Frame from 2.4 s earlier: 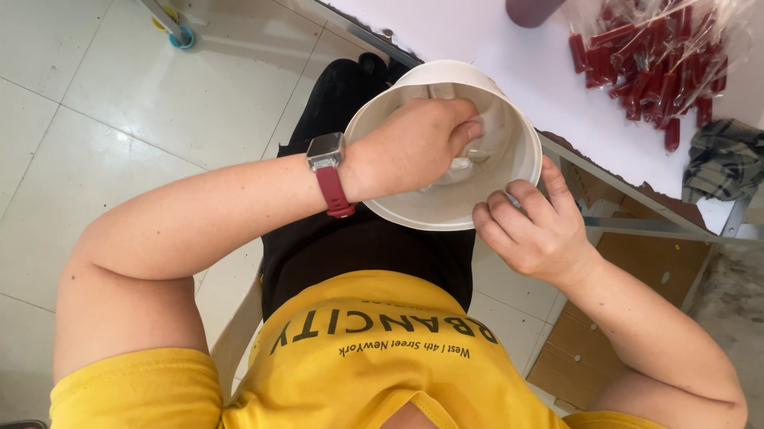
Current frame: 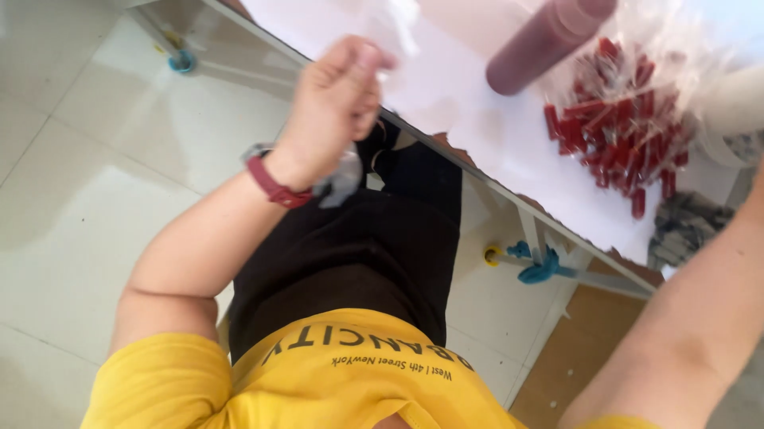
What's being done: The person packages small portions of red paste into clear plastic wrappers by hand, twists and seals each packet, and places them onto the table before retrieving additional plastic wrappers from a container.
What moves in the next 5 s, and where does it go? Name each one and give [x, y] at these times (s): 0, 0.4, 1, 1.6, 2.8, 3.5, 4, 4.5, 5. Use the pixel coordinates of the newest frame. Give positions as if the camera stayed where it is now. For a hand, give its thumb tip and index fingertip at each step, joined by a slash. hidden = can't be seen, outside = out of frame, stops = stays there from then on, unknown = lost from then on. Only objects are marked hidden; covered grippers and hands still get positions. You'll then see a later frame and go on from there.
bunch of clear plastic wrappers: [394, 33] [445, 86] [438, 122] [477, 88] [471, 74] [447, 62] stops
single clear plastic wrapper: hidden hidden hidden hidden hidden [458, 135] [416, 164] [441, 165] [430, 170]
left hand: [367, 48]/[388, 68] [413, 99]/[429, 113] [425, 141]/[427, 144] [420, 57]/[418, 51] [424, 18]/outside [454, 99]/[468, 109] [385, 67]/[414, 69] [377, 100]/[384, 88] [355, 99]/[355, 109]

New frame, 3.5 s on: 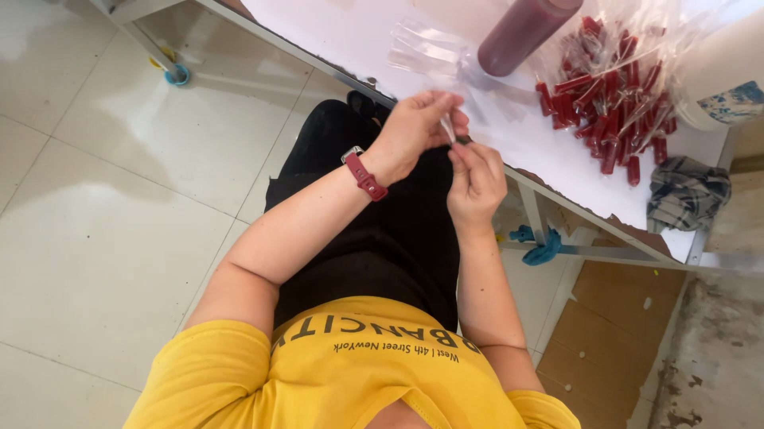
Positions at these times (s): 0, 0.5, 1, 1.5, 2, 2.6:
single clear plastic wrapper: [451, 129] [412, 160] [436, 159] [426, 164] [415, 192] [433, 191]
left hand: [445, 94]/[459, 103] [372, 69]/[401, 68] [367, 101]/[374, 89] [346, 102]/[348, 111] [419, 208]/[416, 180] [429, 197]/[420, 200]
right hand: [451, 149]/[458, 145] [448, 207]/[450, 208] [507, 209]/[501, 214] [514, 216]/[508, 223] [429, 193]/[442, 193] [444, 185]/[448, 182]

